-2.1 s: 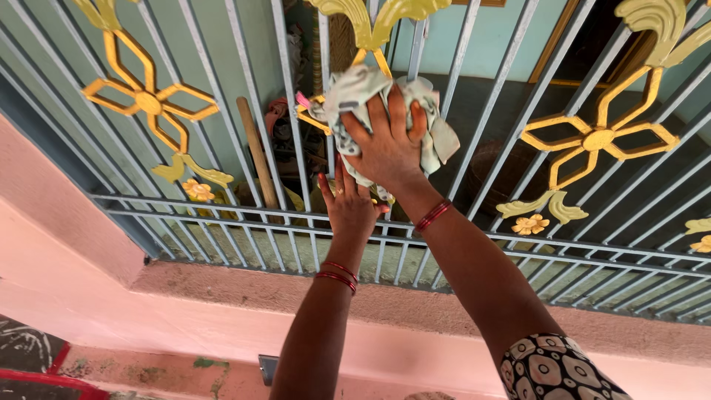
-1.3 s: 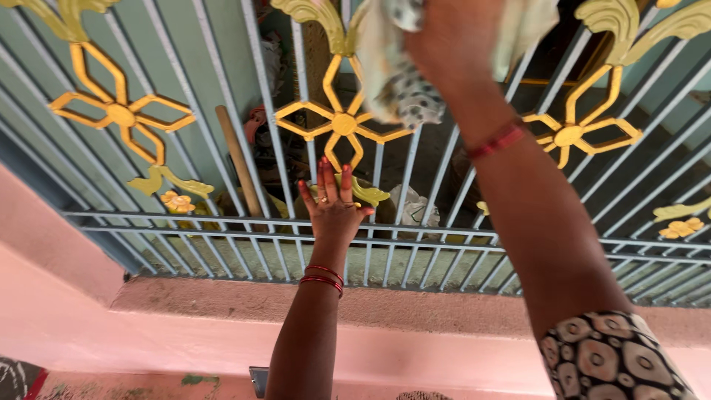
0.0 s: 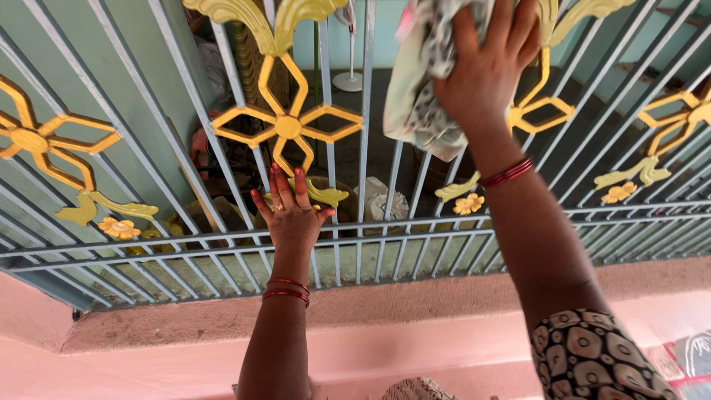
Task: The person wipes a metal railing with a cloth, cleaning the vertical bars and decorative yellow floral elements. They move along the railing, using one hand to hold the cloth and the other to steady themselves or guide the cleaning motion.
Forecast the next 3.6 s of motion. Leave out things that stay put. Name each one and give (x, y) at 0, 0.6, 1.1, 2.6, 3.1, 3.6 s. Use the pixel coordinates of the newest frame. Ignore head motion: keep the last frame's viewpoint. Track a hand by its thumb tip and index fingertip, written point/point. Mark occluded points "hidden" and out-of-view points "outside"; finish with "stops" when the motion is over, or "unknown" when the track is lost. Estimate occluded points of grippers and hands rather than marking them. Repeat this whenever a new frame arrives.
pale green polka-dot cloth: (435, 76) (477, 105) hidden hidden hidden (561, 45)
left hand: (335, 210)/(298, 167) (336, 211)/(297, 168) (342, 210)/(299, 167) (407, 143)/(375, 95) stops
right hand: (448, 59)/(461, 11) (490, 113)/(483, 87) unknown

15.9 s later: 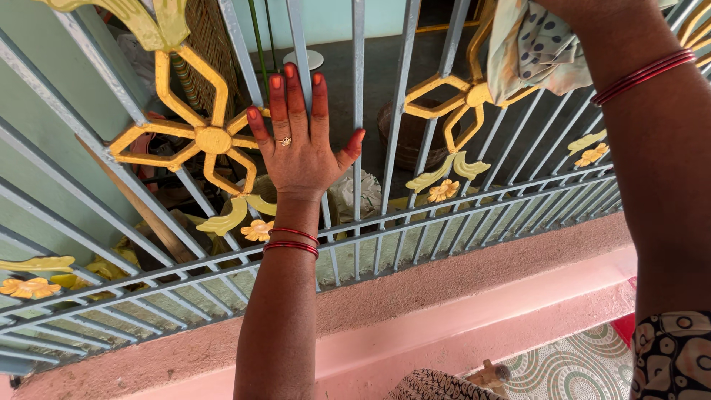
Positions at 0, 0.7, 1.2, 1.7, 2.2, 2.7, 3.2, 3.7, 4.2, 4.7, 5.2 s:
pale green polka-dot cloth: hidden hidden hidden (403, 129) (363, 187) (199, 213) (195, 195) (240, 308) (224, 250) (227, 316) outside
left hand: (360, 128)/(317, 77) (398, 127)/(360, 87) unknown

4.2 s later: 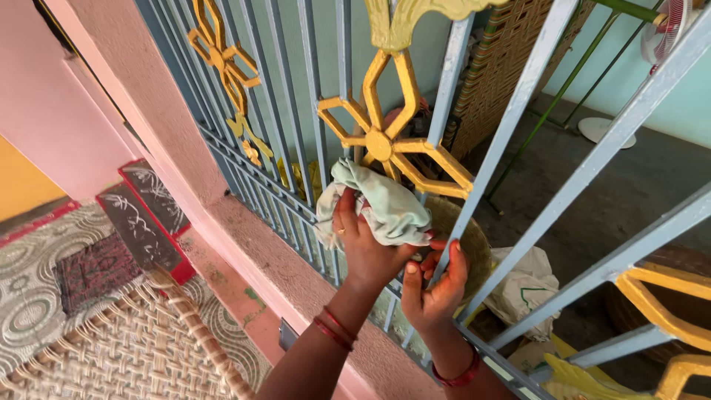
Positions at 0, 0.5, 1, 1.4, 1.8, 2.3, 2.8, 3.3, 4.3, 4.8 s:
pale green polka-dot cloth: (375, 207) (347, 247) (298, 53) (325, 77) (329, 219) (298, 33) (310, 191) (231, 90) (284, 130) (280, 154)
left hand: (425, 232)/(368, 189) (349, 261)/(337, 238) (332, 66)/(288, 27) (335, 93)/(312, 67) (327, 222)/(309, 196) (311, 60)/(265, 9) (326, 202)/(300, 171) (250, 106)/(195, 83) (297, 143)/(267, 115) (302, 170)/(284, 143)
right hand: (413, 265)/(454, 243) (417, 263)/(448, 240) (420, 258)/(425, 241) (419, 259)/(423, 243) (422, 264)/(426, 246) (424, 268)/(438, 248) (421, 265)/(428, 247) (424, 267)/(431, 250) (426, 270)/(432, 254) (425, 274)/(430, 258)

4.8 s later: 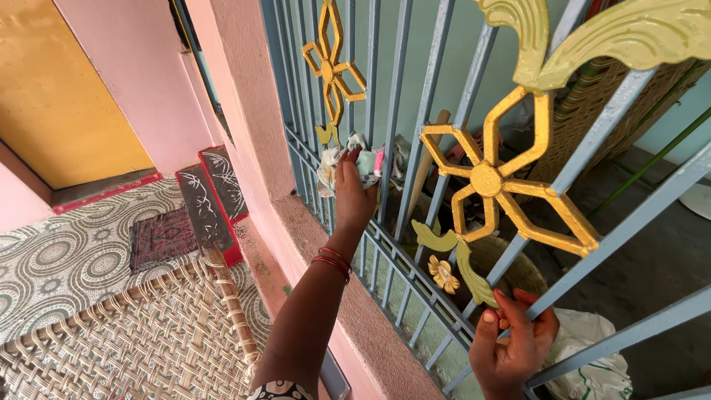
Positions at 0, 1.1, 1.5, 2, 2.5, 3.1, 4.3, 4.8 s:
pale green polka-dot cloth: (350, 164) (318, 141) (332, 183) (344, 239) (371, 237) (426, 318) (374, 282) (391, 273)
left hand: (369, 183)/(356, 154) (355, 137)/(320, 106) (347, 185)/(328, 167) (352, 240)/(327, 220) (404, 243)/(376, 215) (442, 354)/(437, 311) (398, 294)/(373, 265) (409, 272)/(401, 257)

